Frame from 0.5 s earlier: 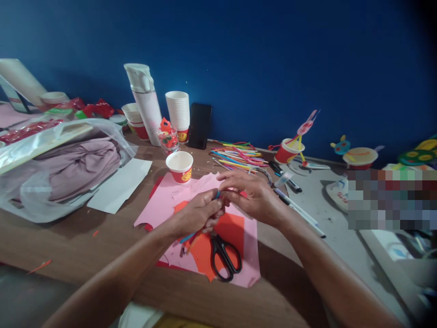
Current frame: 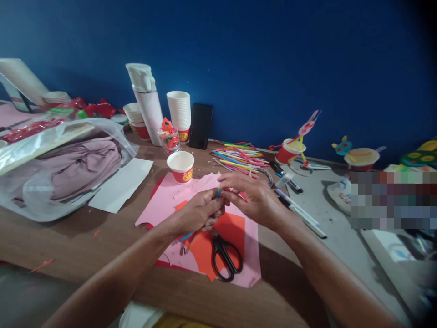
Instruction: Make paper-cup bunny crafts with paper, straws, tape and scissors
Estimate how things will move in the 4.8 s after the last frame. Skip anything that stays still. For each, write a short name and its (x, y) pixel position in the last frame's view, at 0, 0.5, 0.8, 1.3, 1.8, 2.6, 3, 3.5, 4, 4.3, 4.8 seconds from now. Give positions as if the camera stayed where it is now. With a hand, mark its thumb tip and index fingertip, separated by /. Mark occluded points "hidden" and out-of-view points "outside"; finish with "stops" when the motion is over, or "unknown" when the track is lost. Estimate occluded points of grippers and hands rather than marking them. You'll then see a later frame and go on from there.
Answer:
bunch of colored pipe cleaners: (198, 225) (201, 221) (214, 207) (215, 203) (215, 200) (203, 213) (199, 218) (199, 223) (205, 220) (212, 203) (195, 210)
roll of clear tape: hidden (245, 215) (245, 218) (246, 221) (233, 211) (237, 209) (236, 211) (238, 218) (238, 212) (232, 210) (222, 193)
left hand: (227, 198)/(225, 205) (229, 202)/(230, 207) (228, 208)/(232, 210) (229, 203)/(224, 217) (221, 191)/(217, 207) (220, 192)/(219, 203) (219, 193)/(219, 204) (221, 201)/(220, 210) (222, 197)/(224, 213) (224, 202)/(227, 195) (215, 191)/(216, 185)
right hand: (226, 194)/(218, 189) (224, 195)/(217, 183) (226, 198)/(223, 196) (228, 202)/(228, 201) (228, 203)/(222, 196) (227, 196)/(224, 199) (225, 198)/(224, 200) (225, 208)/(215, 194) (228, 202)/(222, 201) (227, 196)/(224, 196) (228, 188)/(227, 190)

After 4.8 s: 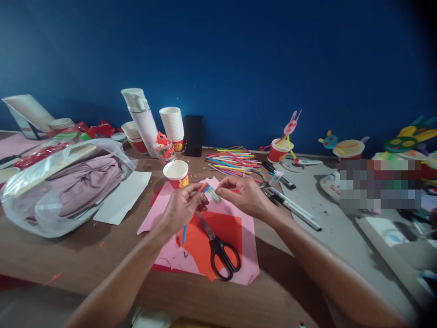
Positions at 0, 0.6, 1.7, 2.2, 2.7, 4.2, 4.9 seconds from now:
bunch of colored pipe cleaners: (190, 213) (190, 214) (193, 223) (197, 222) (192, 224) (201, 228) (196, 230)
left hand: (207, 194)/(209, 188) (207, 191)/(207, 188) (210, 195)/(210, 194) (210, 195)/(211, 195) (207, 193)/(208, 195) (211, 198)/(206, 192) (212, 199)/(215, 195)
right hand: (218, 190)/(218, 192) (212, 196)/(208, 187) (211, 198)/(212, 190) (213, 196)/(214, 193) (211, 199)/(213, 193) (215, 197)/(210, 193) (214, 196)/(212, 195)

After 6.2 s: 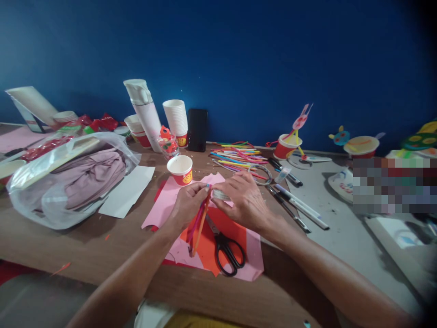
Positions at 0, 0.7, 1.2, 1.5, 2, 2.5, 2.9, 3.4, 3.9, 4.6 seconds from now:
bunch of colored pipe cleaners: (199, 222) (202, 224) (200, 223) (201, 224) (201, 224) (200, 225) (200, 229) (206, 230) (206, 234) (205, 235)
left hand: (211, 189)/(212, 193) (216, 193)/(215, 195) (214, 191)/(215, 193) (215, 194)/(216, 194) (216, 196)/(217, 195) (214, 195)/(211, 190) (216, 196)/(212, 197) (216, 207)/(218, 196) (217, 204)/(221, 193) (219, 194)/(225, 194)
right hand: (216, 199)/(214, 189) (217, 200)/(219, 195) (221, 199)/(224, 198) (221, 199)/(224, 197) (219, 200)/(222, 197) (217, 199)/(219, 195) (217, 200)/(219, 196) (217, 200)/(221, 198) (220, 200)/(221, 196) (226, 197)/(228, 199)

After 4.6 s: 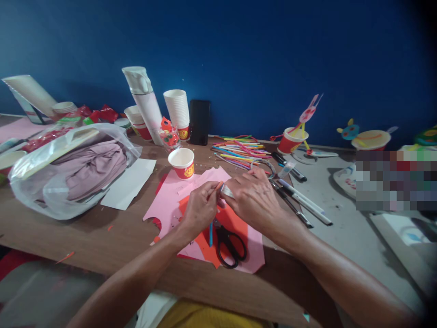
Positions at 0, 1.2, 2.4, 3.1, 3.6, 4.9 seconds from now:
bunch of colored pipe cleaners: (206, 228) (205, 216) (198, 212) (199, 216) (198, 217) (198, 195)
left hand: (221, 188)/(226, 188) (222, 191)/(223, 192) (212, 184)/(216, 181) (215, 187)/(216, 191) (211, 184)/(214, 193) (211, 186)/(215, 183)
right hand: (229, 191)/(230, 193) (229, 190)/(233, 194) (219, 183)/(211, 182) (217, 185)/(215, 189) (217, 184)/(214, 185) (216, 190)/(212, 182)

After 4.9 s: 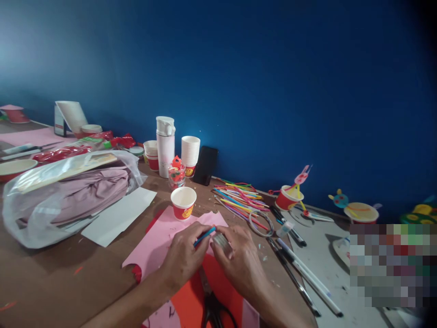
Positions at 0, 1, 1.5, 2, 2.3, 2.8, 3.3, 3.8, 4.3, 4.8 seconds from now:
bunch of colored pipe cleaners: (196, 245) (189, 273) (191, 276) (194, 277) (195, 275) (194, 276) (191, 272) (189, 280) (191, 281) (195, 284)
roll of clear tape: (221, 241) (224, 242) (221, 243) (222, 246) (224, 245) (227, 248) (227, 249) stops
left hand: (211, 236)/(216, 233) (218, 238)/(222, 243) (213, 230)/(213, 243) (218, 236)/(219, 244) (216, 236)/(221, 235) (216, 238)/(211, 232) (217, 238)/(215, 240) (220, 241)/(217, 238) (216, 240)/(217, 243) (217, 241)/(222, 248)
right hand: (216, 242)/(213, 231) (224, 240)/(221, 241) (220, 240)/(218, 241) (224, 243)/(222, 248) (222, 243)/(220, 245) (223, 247)/(219, 247) (223, 244)/(221, 245) (221, 243)/(222, 246) (220, 245)/(219, 248) (232, 251)/(227, 258)

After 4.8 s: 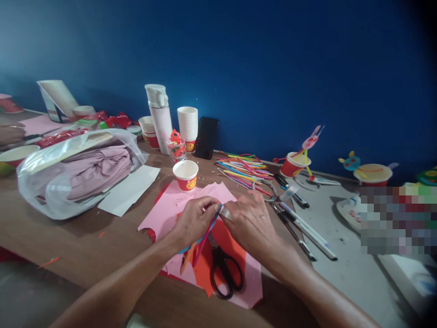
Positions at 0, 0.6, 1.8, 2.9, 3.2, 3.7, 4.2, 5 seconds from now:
bunch of colored pipe cleaners: (200, 241) (197, 238) (213, 245) (239, 232) (231, 217) (223, 208) (216, 211) (210, 227)
roll of clear tape: (226, 213) (228, 211) (229, 209) (226, 195) (219, 187) (208, 180) (205, 181) (205, 180)
black-handled scissors: (221, 261) (221, 261) (221, 261) (221, 261) (221, 261) (221, 261) (218, 259) (261, 246)
left hand: (218, 205)/(223, 211) (224, 209)/(225, 210) (219, 204)/(218, 207) (216, 202)/(214, 200) (206, 191)/(204, 195) (200, 187)/(199, 188) (195, 183)/(196, 184) (186, 182)/(189, 180)
right hand: (233, 213)/(229, 219) (227, 208)/(228, 215) (220, 207)/(226, 216) (230, 199)/(226, 185) (237, 196)/(236, 201) (239, 224)/(241, 232) (225, 281)/(224, 260) (265, 250)/(254, 245)

